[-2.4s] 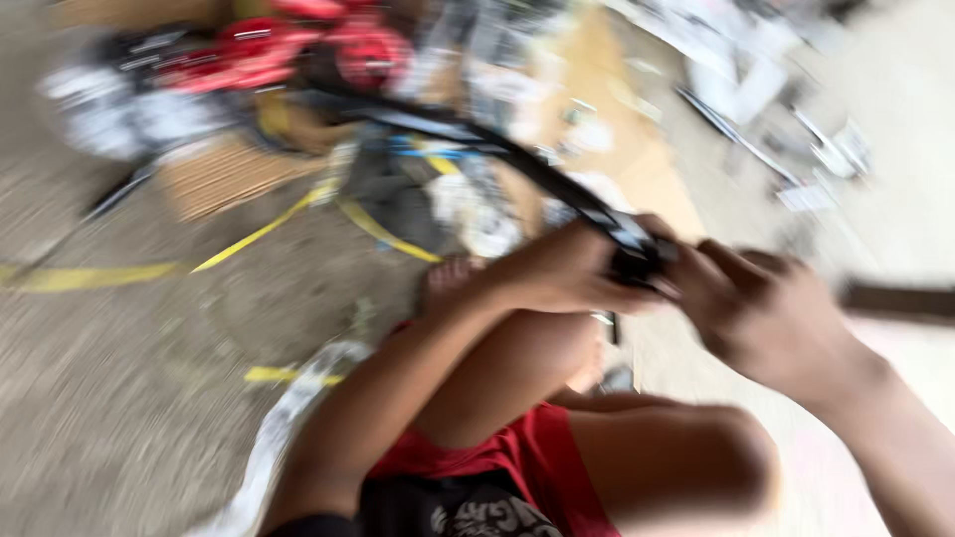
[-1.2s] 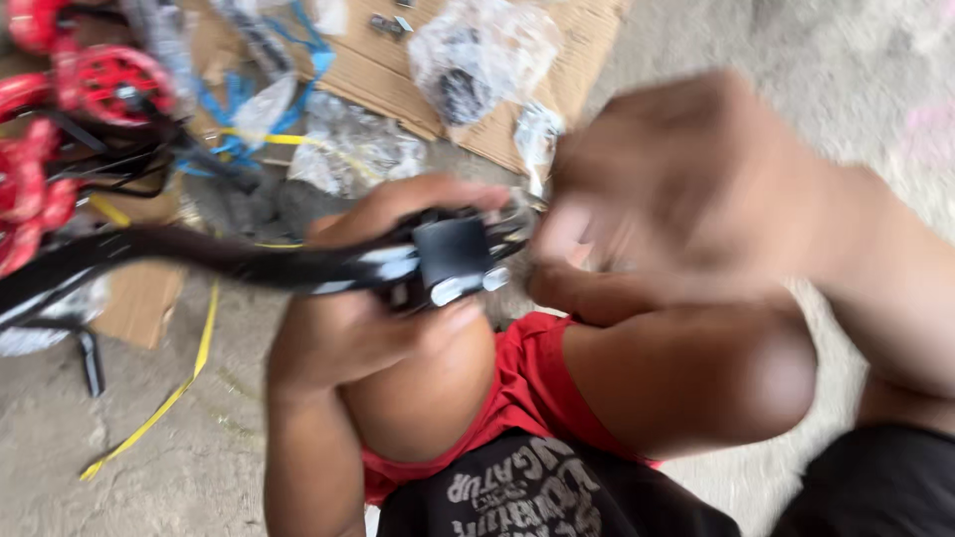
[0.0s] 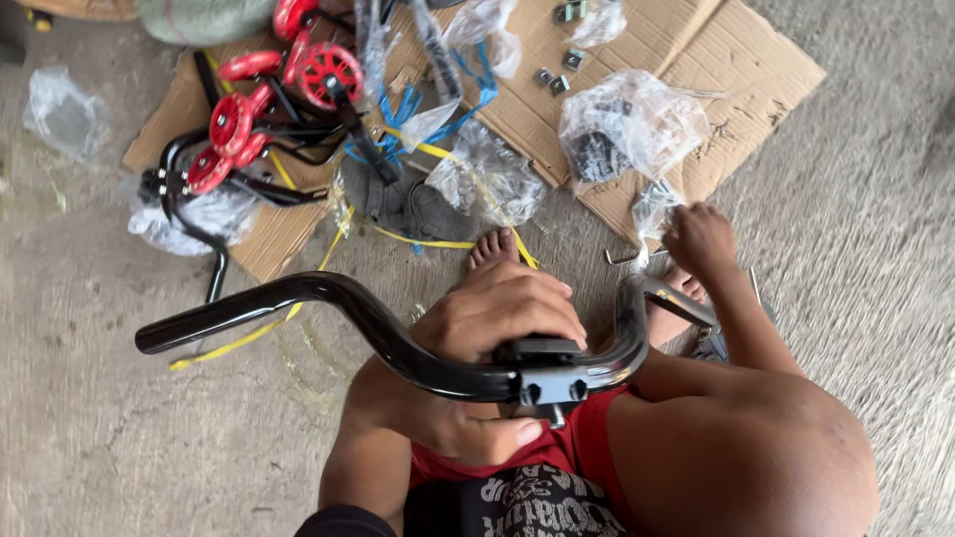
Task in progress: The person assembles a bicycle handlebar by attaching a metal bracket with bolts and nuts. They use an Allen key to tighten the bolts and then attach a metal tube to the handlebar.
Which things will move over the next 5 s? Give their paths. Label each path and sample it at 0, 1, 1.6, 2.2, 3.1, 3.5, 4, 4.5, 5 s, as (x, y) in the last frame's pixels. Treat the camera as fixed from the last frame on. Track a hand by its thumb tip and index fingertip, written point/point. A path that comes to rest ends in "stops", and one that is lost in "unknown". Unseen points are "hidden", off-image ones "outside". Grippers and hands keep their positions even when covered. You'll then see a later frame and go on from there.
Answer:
black handlebar with clamp bracket: (537, 380) (519, 370) (518, 381) (526, 393) (530, 375) (528, 374) (526, 378) stops
silver bolt: hidden (558, 387) (565, 377) (566, 389) (585, 357) (586, 351) (586, 358) (574, 366) (563, 373)
left hand: (533, 409)/(560, 349) (547, 402)/(561, 344) (561, 395)/(542, 315) (554, 402)/(527, 328) (559, 393)/(521, 310) (560, 388)/(517, 313) (556, 383)/(516, 312) (552, 396)/(514, 322) (553, 399)/(512, 325)
right hand: (669, 231)/(678, 222) (577, 446)/(579, 403) (591, 428)/(577, 389) (577, 434)/(583, 386) (599, 386)/(611, 357) (599, 371)/(609, 345) (603, 368)/(616, 346) (591, 395)/(598, 370) (577, 402)/(584, 376)

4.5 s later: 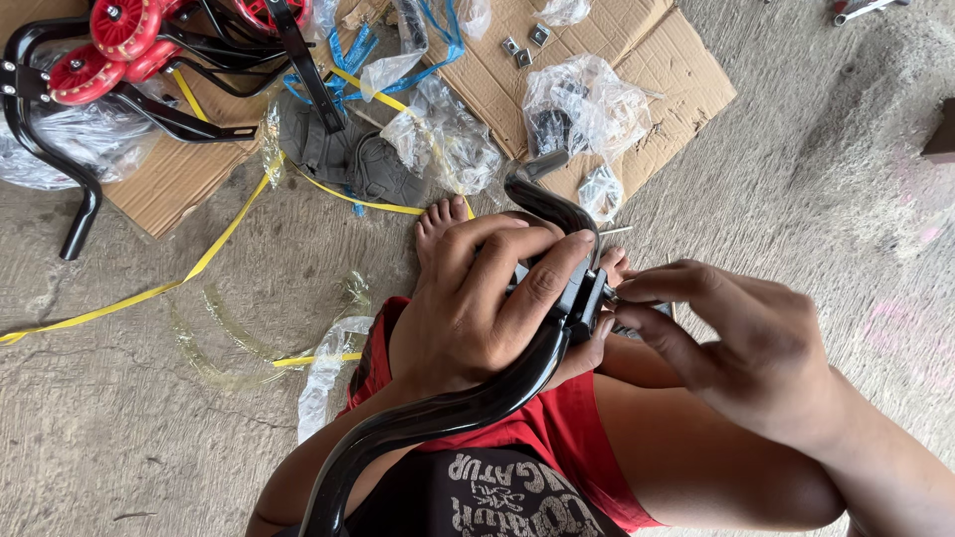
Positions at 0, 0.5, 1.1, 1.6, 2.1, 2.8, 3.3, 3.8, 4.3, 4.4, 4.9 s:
black handlebar with clamp bracket: (577, 303) (576, 305) (575, 306) (575, 305) (571, 309) (573, 312) (570, 309) (568, 305) (569, 313) (566, 318) (518, 325)
silver bolt: (610, 294) (608, 297) (610, 290) (606, 296) (605, 299) (606, 303) (602, 296) (599, 294) (602, 305) (598, 303) (548, 311)
left hand: (596, 320)/(584, 237) (598, 323)/(580, 240) (602, 332)/(581, 237) (601, 323)/(583, 242) (593, 328)/(577, 247) (594, 332)/(576, 249) (596, 330)/(573, 247) (593, 327)/(571, 247) (593, 333)/(567, 250) (589, 337)/(565, 252) (541, 362)/(514, 259)
right hand: (625, 321)/(638, 295) (621, 325)/(633, 298) (613, 308)/(631, 287) (621, 311)/(633, 295) (623, 320)/(625, 300) (619, 322)/(626, 298) (620, 305)/(625, 290) (621, 309)/(611, 289) (622, 336)/(624, 308) (618, 328)/(619, 303) (559, 336)/(572, 307)

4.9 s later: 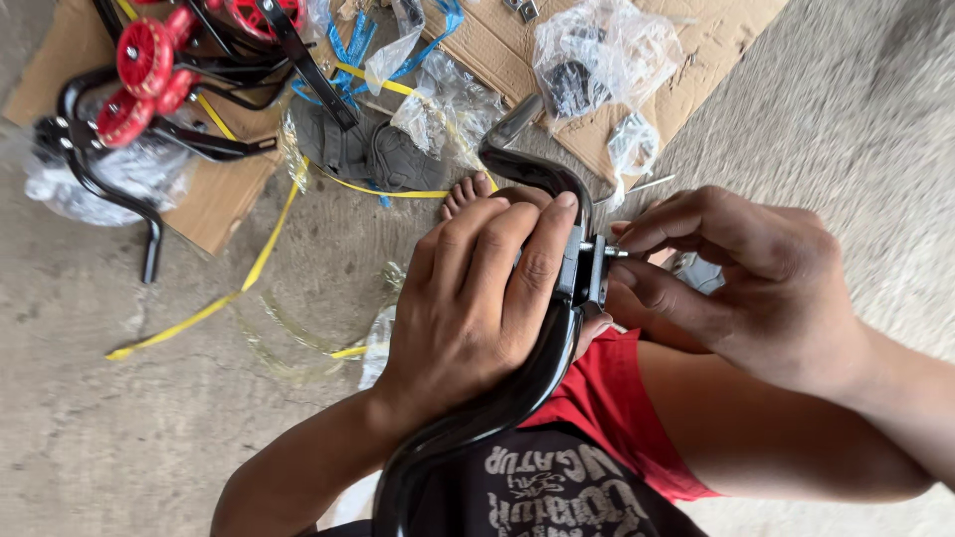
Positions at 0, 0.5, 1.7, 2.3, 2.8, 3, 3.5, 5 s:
black handlebar with clamp bracket: (576, 272) (517, 287) (510, 263) (562, 238) (616, 172) (621, 178) (619, 178) (565, 239)
silver bolt: (610, 252) (542, 263) (531, 236) hidden hidden hidden hidden (587, 216)
left hand: (609, 311)/(562, 194) (559, 316)/(496, 218) (542, 273)/(491, 194) (588, 260)/(540, 161) (593, 168)/(578, 114) (600, 165)/(584, 105) (600, 168)/(580, 111) (583, 257)/(536, 169)
right hand: (627, 279)/(639, 243) (578, 287)/(571, 274) (559, 264)/(561, 230) (607, 246)/(605, 214) (678, 142)/(668, 158) (670, 139)/(679, 132) (679, 142)/(681, 152) (606, 232)/(619, 247)

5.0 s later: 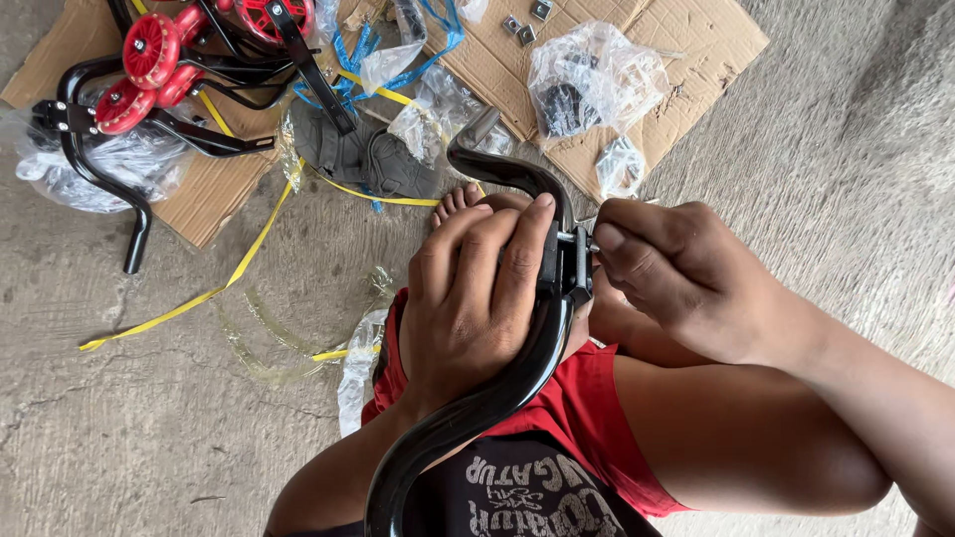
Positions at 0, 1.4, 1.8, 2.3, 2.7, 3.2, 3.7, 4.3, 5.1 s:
black handlebar with clamp bracket: (564, 265) (540, 276) (534, 272) (536, 277) (532, 276) (498, 278) (455, 285) (496, 277) (537, 262)
silver bolt: (585, 245) (561, 254) (548, 250) (560, 255) (557, 256) (531, 257) (480, 265) (527, 263) (566, 243)
left hand: (579, 284)/(539, 196) (567, 302)/(527, 211) (561, 305)/(518, 211) (568, 298)/(521, 210) (564, 297)/(517, 209) (538, 303)/(492, 210) (500, 310)/(441, 219) (539, 295)/(483, 215) (557, 281)/(524, 188)
right hand: (603, 262)/(614, 277) (575, 277)/(607, 270) (562, 270)/(590, 276) (586, 293)/(598, 253) (580, 280)/(582, 252) (637, 212)/(618, 209) (615, 176)/(618, 174) (633, 173)/(639, 172) (638, 263)/(662, 233)

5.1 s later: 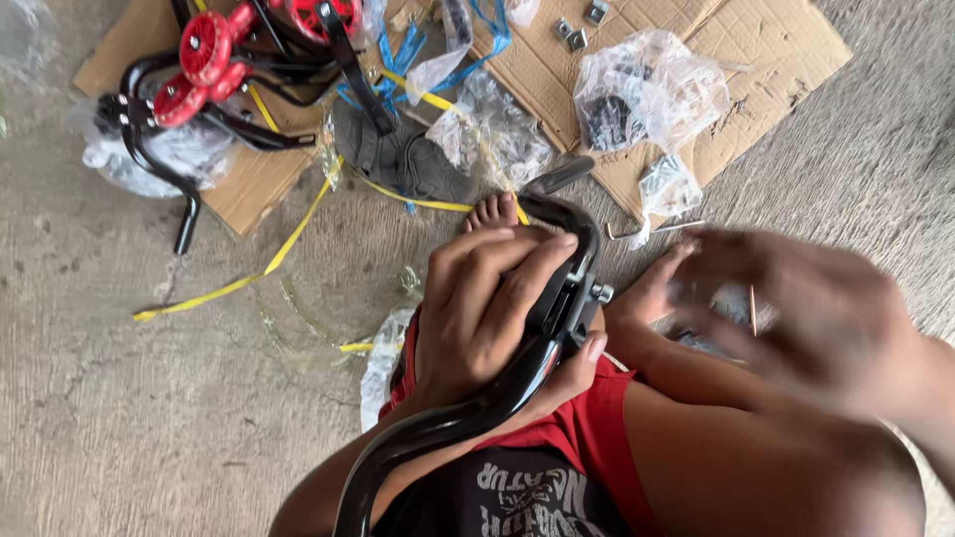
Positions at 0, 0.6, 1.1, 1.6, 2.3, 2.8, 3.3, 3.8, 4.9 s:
black handlebar with clamp bracket: (567, 309) (601, 303) (613, 307) (617, 306) (618, 305) (616, 309) (615, 309) (614, 309) (596, 318)
silver bolt: (600, 292) (634, 286) (647, 291) (648, 289) (649, 291) (647, 293) (646, 294) (644, 293) (629, 299)
silver bolt: hidden (611, 320) (628, 327) (636, 333) (635, 329) (636, 337) (635, 339) (638, 339) (620, 348)
left hand: (586, 326)/(561, 234) (639, 339)/(598, 228) (635, 340)/(606, 237) (641, 344)/(609, 235) (648, 352)/(609, 235) (650, 356)/(606, 238) (648, 355)/(604, 239) (649, 354)/(603, 240) (620, 340)/(585, 246)
right hand: (676, 316)/(707, 289) (620, 383)/(633, 329) (669, 357)/(658, 329) (666, 362)/(672, 332) (639, 376)/(666, 326) (634, 374)/(662, 328) (631, 376)/(660, 323) (638, 343)/(683, 326) (628, 320)/(645, 303)

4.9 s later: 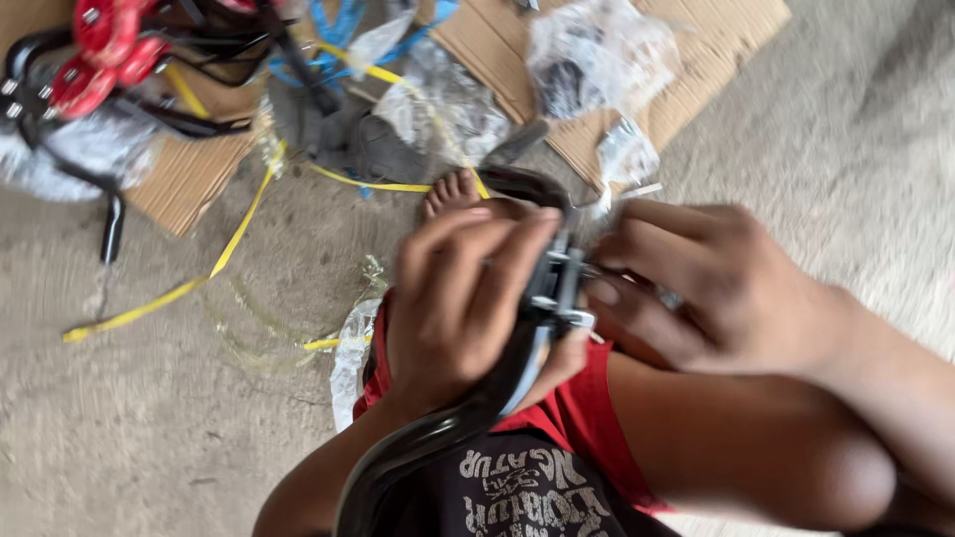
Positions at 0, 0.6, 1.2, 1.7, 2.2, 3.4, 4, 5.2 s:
black handlebar with clamp bracket: (552, 291) (354, 240) (449, 184) (494, 197) (586, 233) (633, 287) (648, 198) (662, 175)
silver Allen key: (636, 192) (636, 192) (640, 194) (643, 196) (812, 211) (835, 226) (790, 156) (815, 141)
silver bolt: (585, 268) (373, 210) (423, 141) (473, 149) (600, 181) (666, 263) (676, 143) (683, 119)
silver bolt: (579, 319) (310, 223) hidden hidden (529, 234) (611, 338) (615, 200) (641, 170)
left hand: (578, 311)/(534, 215) (351, 259)/(378, 179) (430, 179)/(487, 138) (477, 189)/(545, 155) (585, 214)/(623, 239) (648, 313)/(640, 288) (637, 167)/(698, 172) (646, 125)/(657, 172)
right hand: (585, 290)/(602, 271) (673, 247)/(701, 235) (605, 204)/(617, 184) (649, 204)/(645, 201) (877, 146)/(861, 124) (896, 148)/(880, 133) (859, 230)/(890, 194) (868, 202)/(876, 169)

